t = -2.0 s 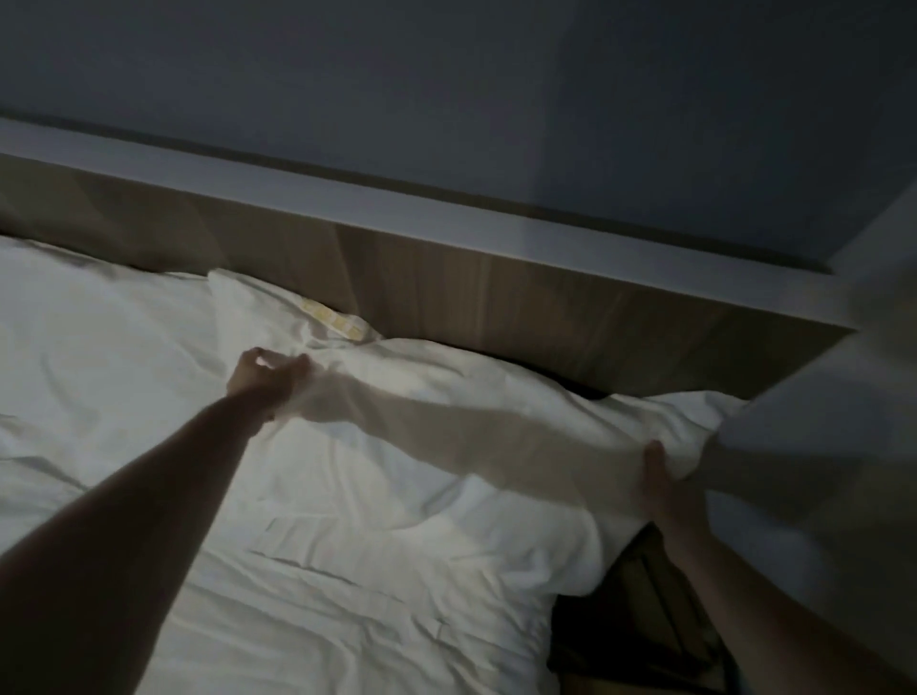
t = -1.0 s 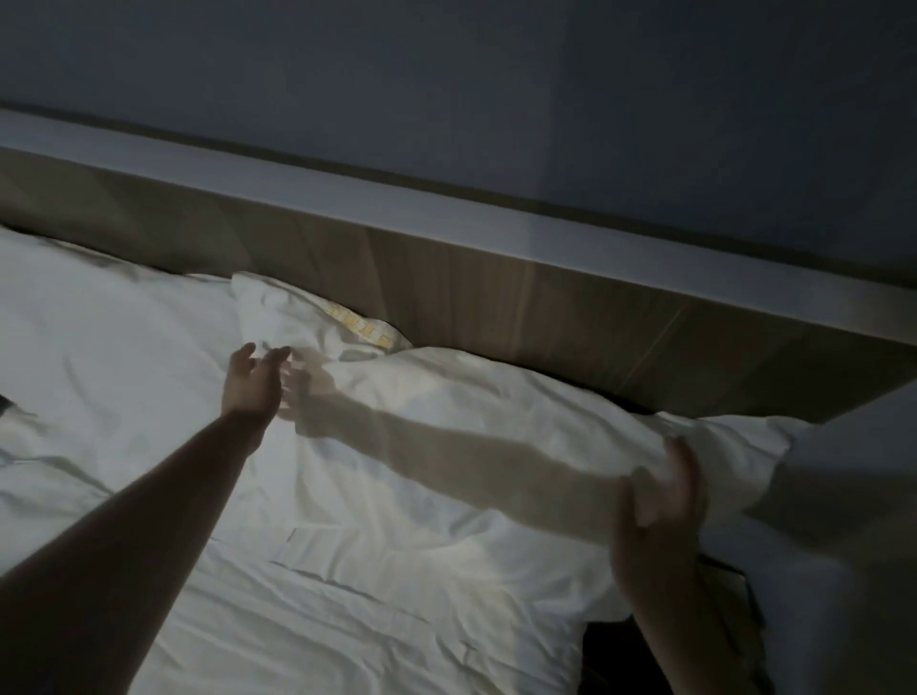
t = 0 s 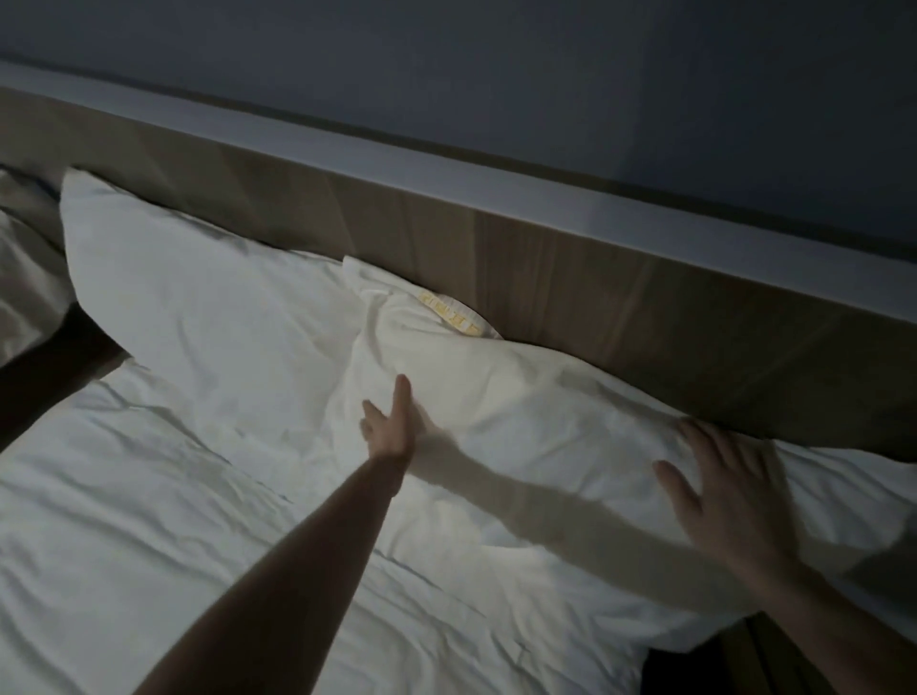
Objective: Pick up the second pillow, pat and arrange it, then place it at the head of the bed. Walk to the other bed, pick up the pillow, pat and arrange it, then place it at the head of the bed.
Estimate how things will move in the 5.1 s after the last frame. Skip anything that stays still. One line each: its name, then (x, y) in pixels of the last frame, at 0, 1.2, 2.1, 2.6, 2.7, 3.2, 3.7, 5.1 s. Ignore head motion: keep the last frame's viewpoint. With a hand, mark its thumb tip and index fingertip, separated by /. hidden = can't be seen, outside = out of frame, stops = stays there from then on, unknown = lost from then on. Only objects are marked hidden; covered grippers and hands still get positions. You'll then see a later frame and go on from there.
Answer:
left hand: (399, 377)/(367, 405) (577, 622)/(595, 542) (506, 435)/(475, 360) (427, 606)/(423, 525) (390, 657)/(386, 569) unknown
right hand: (665, 467)/(689, 433) (740, 545)/(797, 500) (750, 513)/(799, 479) (669, 592)/(704, 599) (623, 633)/(659, 608) unknown

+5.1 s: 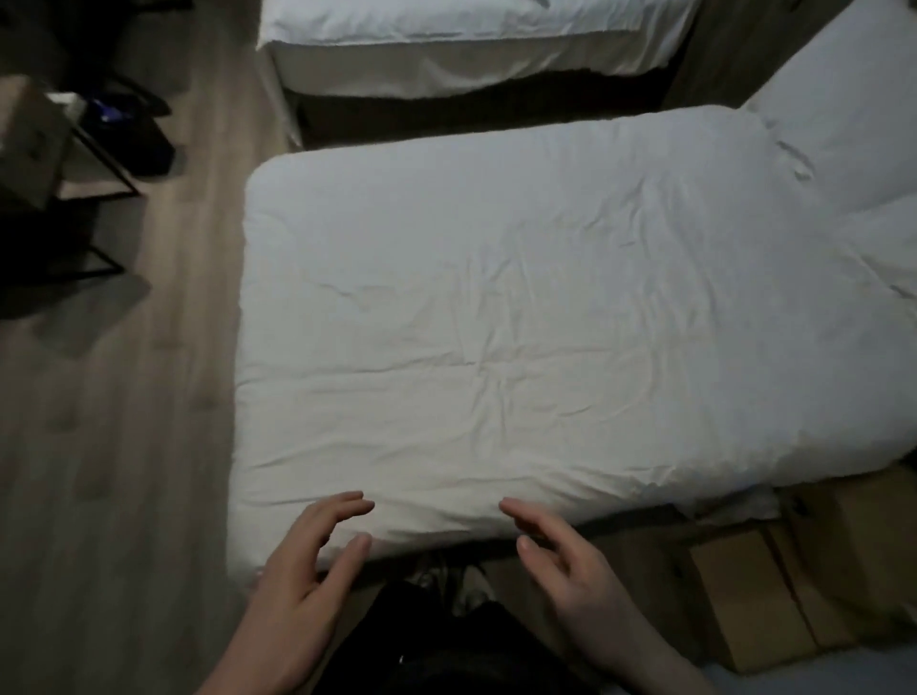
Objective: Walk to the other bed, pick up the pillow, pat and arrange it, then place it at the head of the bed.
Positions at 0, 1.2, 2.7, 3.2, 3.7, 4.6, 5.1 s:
left hand: (365, 540)/(377, 507) outside outside outside outside outside outside
right hand: (518, 544)/(502, 510) outside outside/(19, 62) outside outside outside outside

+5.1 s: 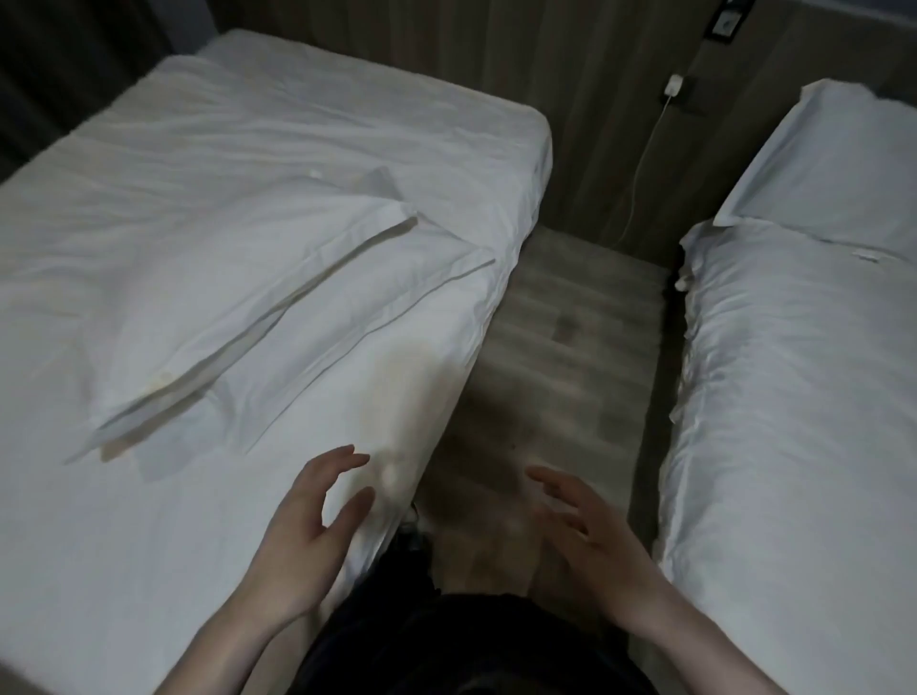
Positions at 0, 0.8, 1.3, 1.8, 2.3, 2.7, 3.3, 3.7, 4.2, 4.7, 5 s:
white pillow: (236, 289) (236, 289) (236, 289) (232, 260) (281, 235) (342, 193) (378, 125) (434, 186) (510, 134) (518, 95) (508, 59)
left hand: (364, 493)/(368, 462) (316, 266)/(310, 259) (299, 248)/(281, 240) (269, 265)/(267, 255) (274, 194)/(283, 188) (361, 125)/(359, 130) (372, 56)/(360, 73) (377, 75)/(367, 87) (440, 37)/(441, 66) outside/(462, 11) outside
right hand: (537, 513)/(528, 476) (443, 246)/(442, 244) (411, 226)/(405, 222) (405, 238)/(401, 237) (399, 205)/(397, 197) (391, 198)/(400, 179) (445, 187)/(470, 155) (523, 122)/(518, 120) (590, 61)/(584, 60) (591, 31)/(595, 26) outside/(576, 14)

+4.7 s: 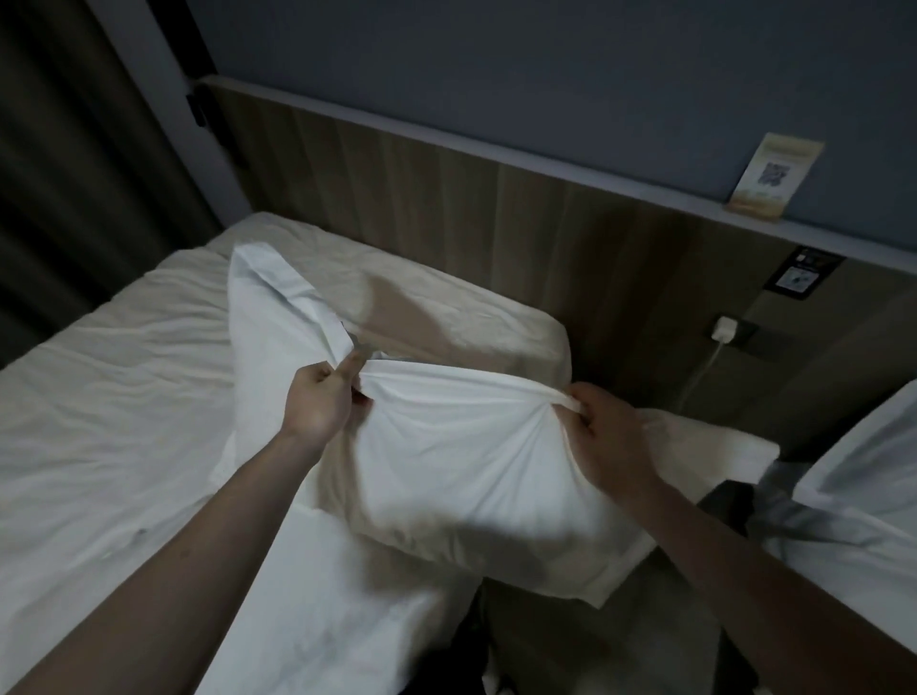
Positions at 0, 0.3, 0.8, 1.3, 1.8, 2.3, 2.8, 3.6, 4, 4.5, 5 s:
white pillow: (458, 459) (459, 382) (479, 304) (510, 268) (517, 275) (521, 283) (522, 286) (520, 287) (505, 307) (511, 283) (506, 296)
left hand: (363, 347)/(358, 388) (386, 283)/(378, 315) (426, 213)/(423, 243) (458, 204)/(462, 225) (476, 217)/(482, 230) (486, 221)/(480, 241) (489, 238)/(489, 248) (445, 213)/(437, 227) (443, 216)/(436, 231) unknown
right hand: (561, 408)/(565, 414) (554, 342)/(551, 350) (561, 272)/(563, 276) (570, 244)/(571, 248) (573, 243)/(575, 251) (597, 274)/(616, 277) (615, 262)/(623, 282) (635, 264)/(629, 272) unknown

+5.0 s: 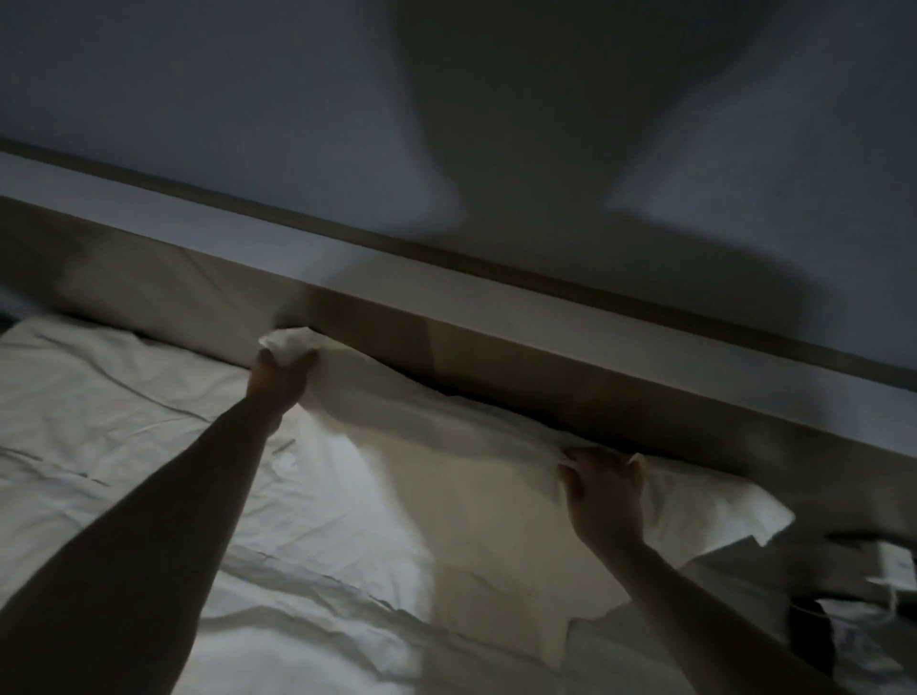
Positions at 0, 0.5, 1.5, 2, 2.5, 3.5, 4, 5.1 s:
white pillow: (480, 502) (487, 498) (479, 487) (486, 487) (485, 475) stops
left hand: (322, 348)/(300, 355) (293, 349)/(296, 375) (432, 429)/(373, 417) (477, 492)/(419, 463) (430, 612)/(433, 588) outside unknown
right hand: (567, 468)/(564, 463) (564, 452)/(559, 453) (674, 479)/(657, 495) (639, 530)/(640, 535) (641, 591)/(633, 585) outside outside outside

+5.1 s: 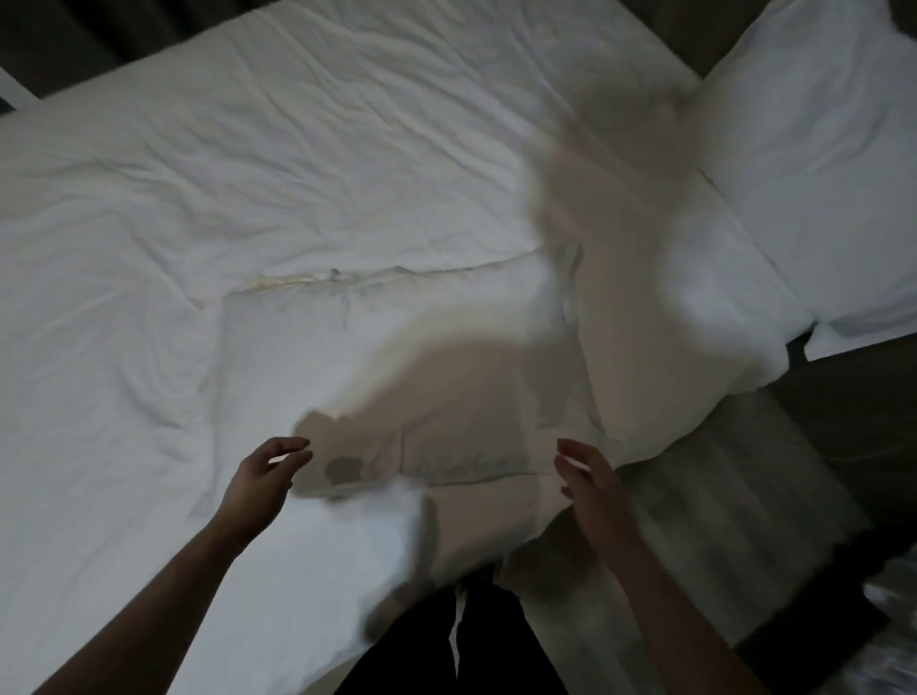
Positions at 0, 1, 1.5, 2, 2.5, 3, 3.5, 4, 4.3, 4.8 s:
white pillow: (401, 375) (396, 380) (379, 504) outside outside outside outside outside outside outside
left hand: (307, 456)/(311, 448) (254, 392)/(231, 422) (162, 451)/(172, 497) (41, 625)/(54, 650) outside outside outside outside outside outside
right hand: (555, 462)/(554, 446) (547, 377)/(565, 381) (606, 494)/(621, 480) outside/(644, 672) outside outside outside outside outside outside

